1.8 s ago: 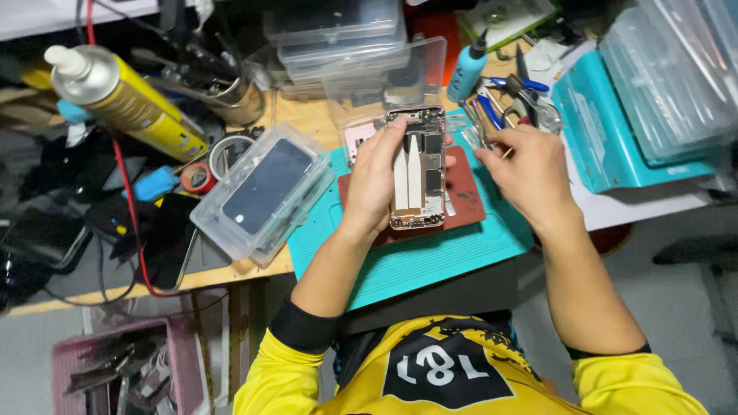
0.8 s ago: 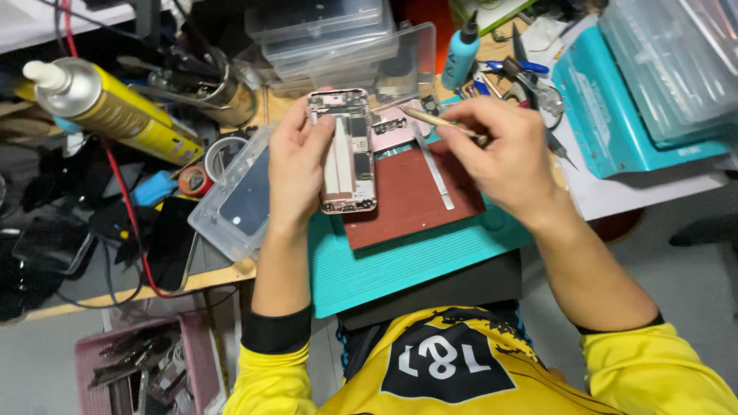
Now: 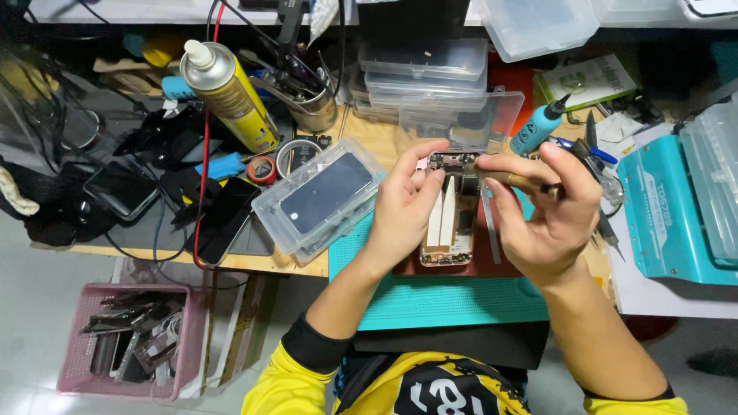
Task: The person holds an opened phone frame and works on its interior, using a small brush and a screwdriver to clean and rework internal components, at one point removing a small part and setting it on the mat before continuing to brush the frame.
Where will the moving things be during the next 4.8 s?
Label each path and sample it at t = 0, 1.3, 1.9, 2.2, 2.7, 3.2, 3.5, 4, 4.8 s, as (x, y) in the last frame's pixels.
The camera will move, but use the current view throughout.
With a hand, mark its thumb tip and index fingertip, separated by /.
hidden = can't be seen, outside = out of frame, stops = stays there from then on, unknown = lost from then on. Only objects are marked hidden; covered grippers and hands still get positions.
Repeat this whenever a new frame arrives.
opened pink phone frame: (450, 210) (455, 218) (392, 201) (355, 206) (395, 206) (475, 222) (478, 232) (482, 238) (485, 241)
gold precision screwdriver: (515, 181) (503, 181) (525, 118) (439, 121) (478, 122) (554, 191) (552, 195) (534, 190) (527, 175)
small dark phone logic board: (467, 201) (470, 209) (406, 191) (369, 194) (409, 197) (493, 215) (496, 224) (497, 231) (502, 236)
left hand: (440, 175)/(445, 147) (450, 183)/(455, 151) (374, 169)/(371, 141) (334, 175)/(328, 148) (380, 173)/(378, 146) (469, 186)/(477, 155) (472, 192)/(480, 162) (476, 196)/(486, 169) (477, 199)/(487, 174)
right hand: (494, 185)/(547, 152) (482, 175)/(527, 150) (508, 120)/(515, 107) (428, 128)/(435, 128) (455, 128)/(457, 123) (522, 186)/(588, 155) (519, 188)/(579, 159) (503, 192)/(531, 161) (492, 189)/(522, 132)

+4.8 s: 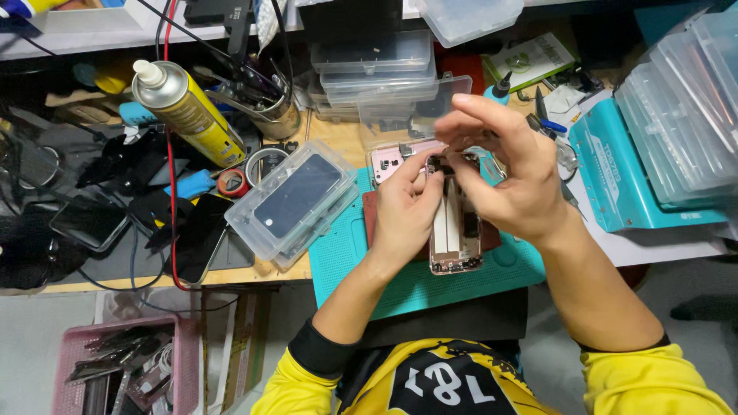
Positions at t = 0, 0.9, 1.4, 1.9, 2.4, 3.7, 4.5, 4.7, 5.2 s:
opened pink phone frame: (454, 214) (451, 213) (429, 209) (350, 201) (371, 192) (415, 170) (431, 163) (434, 161) (352, 157)
gold precision screwdriver: (475, 141) (473, 138) (449, 132) (413, 118) (500, 139) hidden hidden hidden hidden
small dark phone logic board: (469, 207) (467, 204) (442, 199) (360, 187) (383, 182) (422, 157) (443, 153) (465, 138) (460, 146)
left hand: (441, 176)/(447, 151) (439, 176)/(444, 148) (416, 173)/(418, 145) (322, 174)/(318, 150) (350, 161)/(350, 143) (401, 171)/(379, 133) (417, 161)/(401, 123) (418, 156)/(402, 118) (330, 159)/(309, 130)
right hand: (448, 160)/(461, 100) (447, 155)/(477, 95) (429, 146)/(457, 83) (404, 124)/(409, 120) (492, 136)/(504, 134) (438, 174)/(449, 159) (459, 175)/(469, 159) (487, 168)/(494, 150) (490, 144)/(485, 137)

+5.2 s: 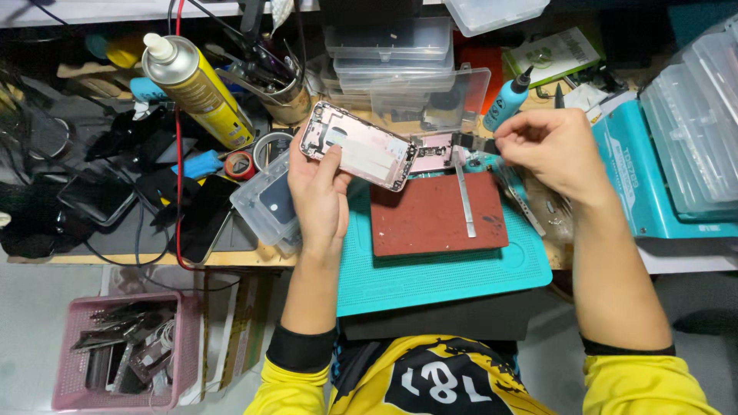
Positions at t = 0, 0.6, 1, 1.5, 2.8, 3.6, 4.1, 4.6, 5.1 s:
opened pink phone frame: (359, 146) (355, 158) (358, 157) (329, 145) (430, 157) (440, 172) (388, 159) (442, 165) (460, 168)
gold precision screwdriver: hidden hidden hidden hidden hidden hidden hidden (500, 179) (514, 170)
small dark phone logic board: (470, 142) (446, 126) (438, 132) (452, 127) hidden hidden (426, 146) stops
left hand: (336, 147)/(316, 117) (332, 159)/(315, 130) (334, 157)/(317, 127) (311, 151)/(284, 122) (414, 155)/(415, 127) (434, 160)/(432, 132) (377, 143)/(387, 116) (411, 133)/(457, 127) (436, 147)/(450, 135)
right hand: (502, 141)/(497, 134) (472, 123)/(470, 114) (461, 124)/(459, 117) (478, 113)/(477, 106) (462, 152)/(458, 140) (472, 161)/(467, 148) (508, 154)/(508, 148) (503, 194)/(512, 189) (513, 181)/(525, 185)

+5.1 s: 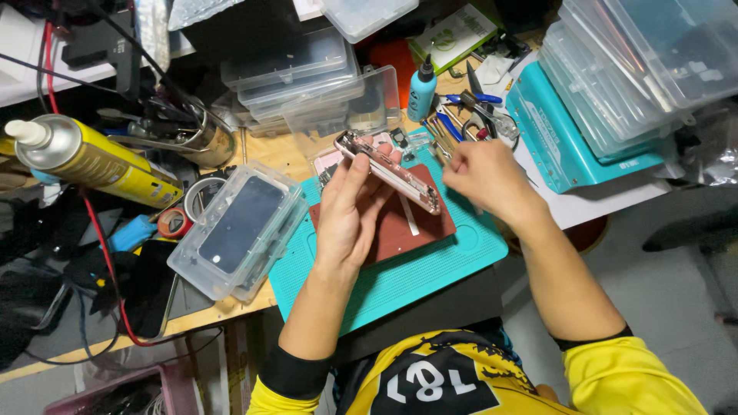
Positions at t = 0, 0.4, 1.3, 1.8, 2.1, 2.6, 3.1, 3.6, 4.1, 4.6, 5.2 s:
opened pink phone frame: (389, 173) (342, 150) (377, 174) (353, 157) (359, 158) (361, 160) (360, 160) (358, 159) (356, 157) (353, 157) (294, 161)
gold precision screwdriver: (446, 157) (449, 119) (414, 108) (387, 198) (371, 189) (372, 194) (372, 193) (372, 191) (377, 188) (379, 184) (427, 127)
left hand: (357, 160)/(371, 143) (329, 171)/(305, 135) (339, 160)/(404, 160) (314, 151)/(359, 128) (320, 154)/(358, 133) (320, 160)/(349, 141) (319, 159)/(346, 141) (318, 157)/(344, 139) (318, 159)/(342, 139) (315, 158)/(341, 139) (263, 166)/(296, 139)
right hand: (449, 168)/(461, 169) (456, 125)/(451, 117) (425, 113)/(410, 119) (386, 205)/(375, 187) (369, 197)/(359, 182) (371, 201)/(362, 187) (373, 201)/(362, 188) (374, 199)/(361, 187) (363, 192)/(360, 180) (369, 194)/(363, 179) (410, 128)/(414, 121)

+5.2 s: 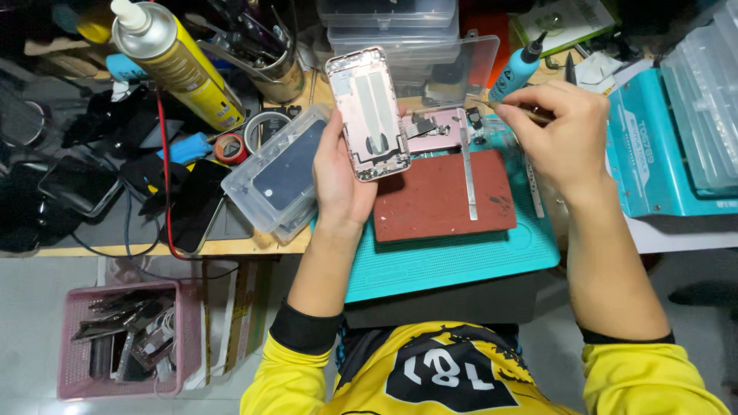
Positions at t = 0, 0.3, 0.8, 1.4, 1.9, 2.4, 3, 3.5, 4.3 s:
opened pink phone frame: (368, 114) (384, 117) (397, 121) (367, 125) (321, 132) (323, 134) (351, 124) (399, 119) (416, 117)
gold precision screwdriver: (521, 111) (517, 131) (524, 137) (509, 72) (430, 85) (429, 81) (460, 103) (440, 167) (439, 176)
left hand: (335, 111)/(376, 91) (352, 111)/(388, 92) (365, 113)/(399, 96) (335, 121)/(372, 100) (286, 130)/(319, 103) (288, 133)/(319, 105) (317, 122)/(354, 95) (358, 113)/(403, 91) (374, 108)/(425, 90)
right hand: (501, 108)/(508, 102) (506, 136)/(508, 125) (521, 146)/(520, 131) (502, 79)/(511, 57) (414, 93)/(424, 77) (421, 89)/(418, 88) (439, 113)/(441, 104) (443, 171)/(441, 156) (436, 181)/(431, 165)

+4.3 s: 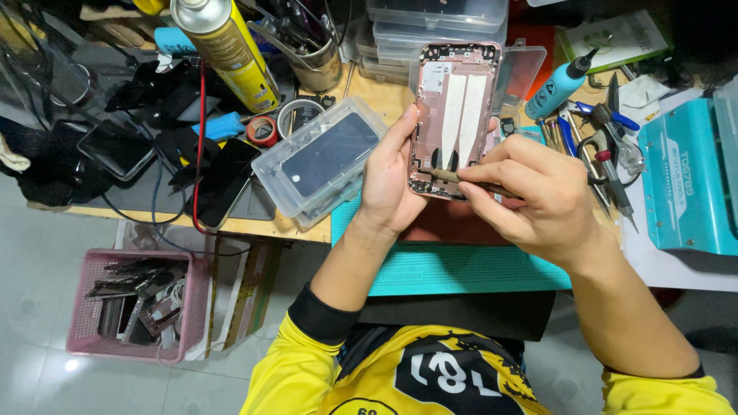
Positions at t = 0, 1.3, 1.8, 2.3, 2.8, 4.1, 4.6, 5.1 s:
opened pink phone frame: (453, 120) (445, 121) (437, 118) (445, 120) (439, 116) (440, 120) (440, 121) (431, 121)
left hand: (413, 106)/(467, 94) (401, 117)/(437, 99) (394, 114)/(451, 97) (402, 115)/(460, 98) (397, 111)/(458, 90) (396, 109)/(456, 93) (396, 111)/(456, 92) (386, 113)/(447, 94)
right hand: (466, 185)/(464, 169) (462, 180)/(466, 177) (457, 184)/(460, 172) (461, 180)/(469, 168) (460, 178)/(467, 165) (449, 186)/(457, 171) (447, 186)/(457, 170) (448, 179)/(456, 171)

